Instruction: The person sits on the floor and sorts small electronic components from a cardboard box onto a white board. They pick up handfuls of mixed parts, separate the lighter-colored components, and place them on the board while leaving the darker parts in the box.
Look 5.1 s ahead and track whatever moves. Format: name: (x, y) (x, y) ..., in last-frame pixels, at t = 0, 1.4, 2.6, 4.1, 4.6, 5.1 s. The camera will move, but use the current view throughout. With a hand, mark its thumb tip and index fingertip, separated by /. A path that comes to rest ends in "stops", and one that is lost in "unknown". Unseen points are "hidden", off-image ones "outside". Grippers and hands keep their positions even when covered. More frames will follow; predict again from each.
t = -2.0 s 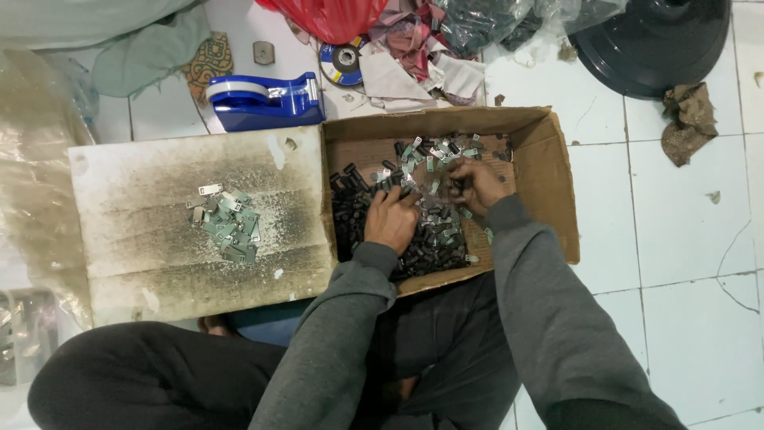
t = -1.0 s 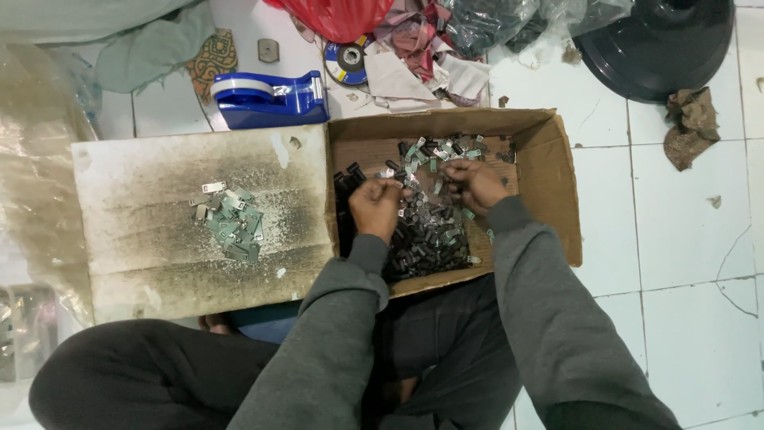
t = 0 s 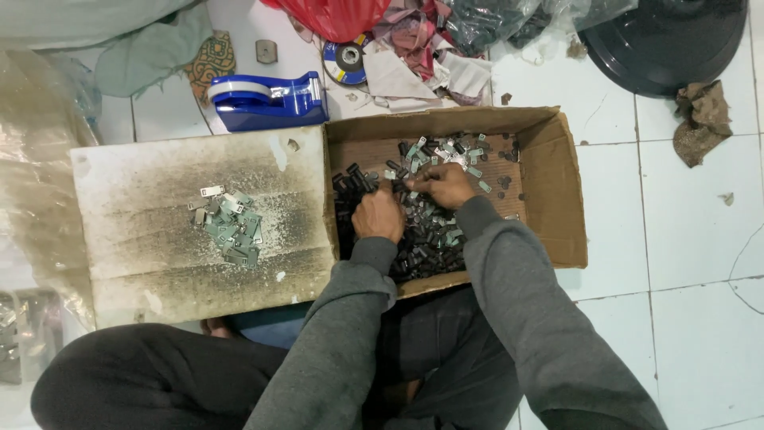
pile of small silver metal plates: (229, 225) (229, 225) (216, 212) (229, 220) stops
handful of small silver metal plates: (427, 183) (383, 207) hidden hidden hidden hidden
left hand: (395, 202)/(386, 189) (330, 192)/(368, 182) (159, 220)/(138, 193) (377, 186)/(375, 181) (377, 180)/(373, 184) (377, 183)/(373, 187)
right hand: (408, 185)/(417, 186) (394, 220)/(376, 184) (213, 238)/(193, 191) (404, 193)/(392, 168) (400, 183)/(395, 175) (413, 154)/(415, 151)

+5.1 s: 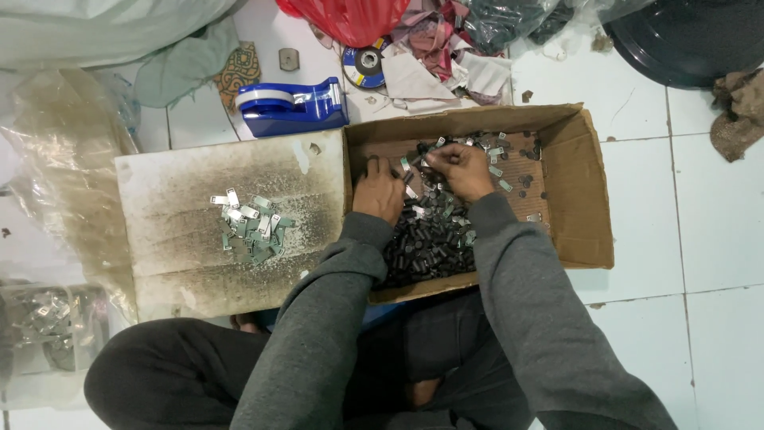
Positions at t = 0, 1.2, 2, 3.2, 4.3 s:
handful of small silver metal plates: hidden hidden (450, 183) (473, 164) (479, 180)
right hand: (428, 157)/(430, 154) (429, 211)/(434, 210) (437, 181)/(437, 181) (470, 149)/(462, 144) (464, 160)/(463, 170)

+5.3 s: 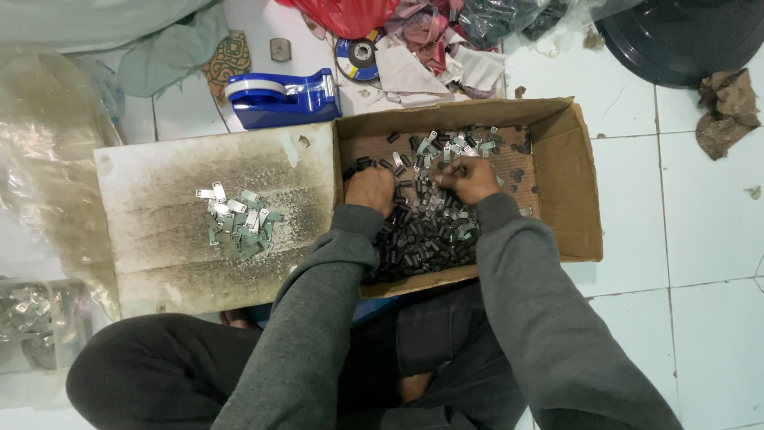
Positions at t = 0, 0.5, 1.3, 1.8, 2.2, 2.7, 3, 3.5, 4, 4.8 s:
handful of small silver metal plates: (456, 174) (448, 164) (413, 177) (292, 224) (241, 235) hidden hidden hidden hidden hidden
left hand: (382, 187)/(381, 194) (384, 190)/(383, 197) (357, 152)/(400, 148) (223, 221)/(263, 180) (168, 247)/(225, 194) (342, 226)/(341, 210) (347, 227)/(353, 205) (358, 223)/(360, 215) (386, 199)/(385, 187) (393, 164)/(390, 170)
right hand: (436, 179)/(444, 175) (435, 160)/(435, 159) (456, 157)/(444, 157) (330, 214)/(314, 196) (287, 236)/(269, 208) (395, 180)/(401, 171) (390, 195)/(388, 186) (384, 203)/(390, 189) (401, 193)/(402, 187) (411, 164)/(416, 151)

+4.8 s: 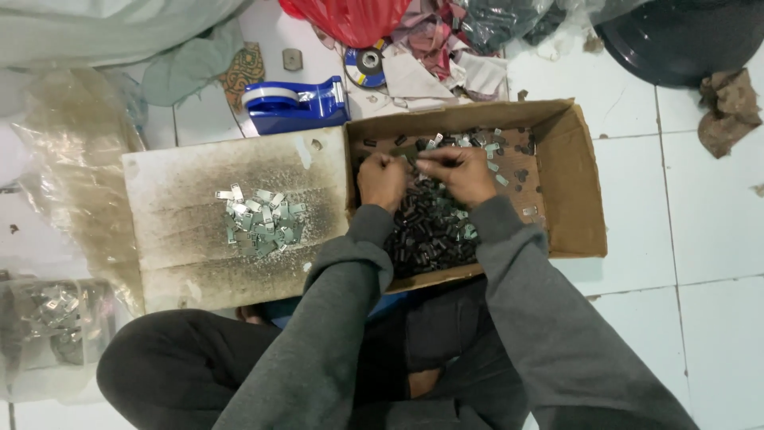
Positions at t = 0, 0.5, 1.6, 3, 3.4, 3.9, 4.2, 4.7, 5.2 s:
left hand: (399, 165)/(396, 171) (405, 179)/(404, 185) (425, 188)/(433, 186) (438, 193)/(442, 203) (410, 169)/(434, 193) (421, 174)/(436, 191) (455, 214)/(457, 205) (459, 215)/(454, 220) (443, 206)/(442, 212)
right hand: (416, 165)/(420, 152) (468, 213)/(465, 201) (483, 169)/(481, 168) (463, 206)/(472, 185) (467, 211)/(468, 202) (493, 182)/(489, 182) (475, 215)/(479, 208) (476, 204)/(480, 198) (467, 210)/(476, 207)

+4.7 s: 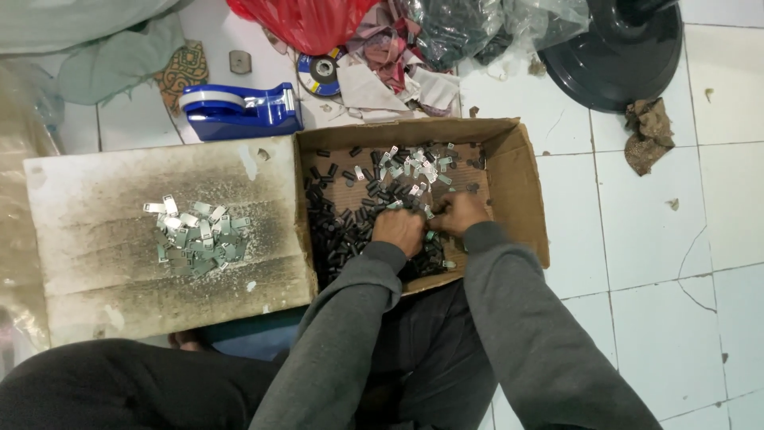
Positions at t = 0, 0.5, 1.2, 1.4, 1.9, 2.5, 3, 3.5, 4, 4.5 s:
pile of small silver metal plates: (201, 235) (201, 235) (201, 235) (201, 235) (201, 235) (221, 230) (216, 217) (223, 232) (207, 236) (207, 236)
handful of small silver metal plates: hidden hidden (383, 214) (382, 218) (281, 255) hidden hidden hidden hidden hidden
left hand: (415, 228)/(410, 233) (399, 219)/(398, 225) (365, 185)/(395, 185) (339, 191)/(388, 182) (224, 241)/(260, 211) (61, 247)/(108, 210) (154, 234)/(150, 220) (191, 256)/(153, 222) (382, 239)/(380, 222) (382, 217)/(382, 218)
right hand: (431, 218)/(436, 211) (423, 223)/(432, 220) (479, 193)/(432, 190) (473, 189)/(425, 184) (307, 235)/(289, 210) (213, 292)/(230, 203) (192, 240)/(177, 209) (242, 235)/(237, 220) (434, 231)/(447, 223) (430, 234)/(436, 227)

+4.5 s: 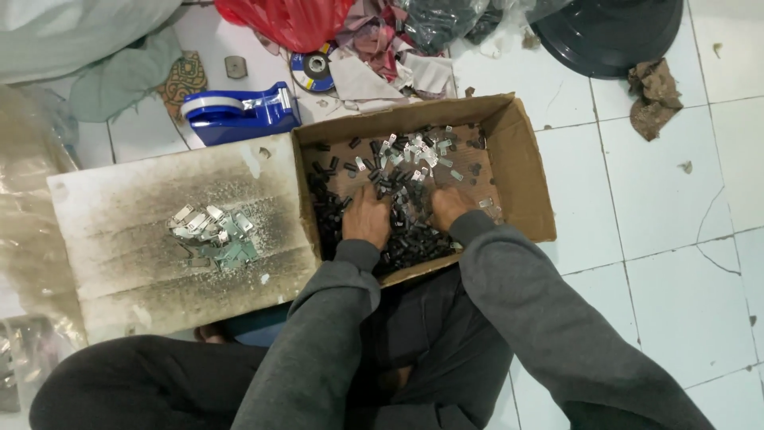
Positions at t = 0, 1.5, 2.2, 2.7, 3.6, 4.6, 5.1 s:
handful of small silver metal plates: hidden hidden hidden hidden hidden (371, 187) (344, 203)
left hand: (383, 205)/(384, 206) (393, 200)/(392, 201) (361, 169)/(354, 174) (363, 177)/(357, 161) (373, 169)/(374, 175) (353, 168)/(372, 165) (315, 179)/(348, 175)
right hand: (433, 218)/(439, 210) (421, 203)/(420, 201) (403, 164)/(432, 153) (397, 155)/(421, 136) (434, 133)/(436, 146) (391, 165)/(376, 166) (400, 224)/(404, 191)

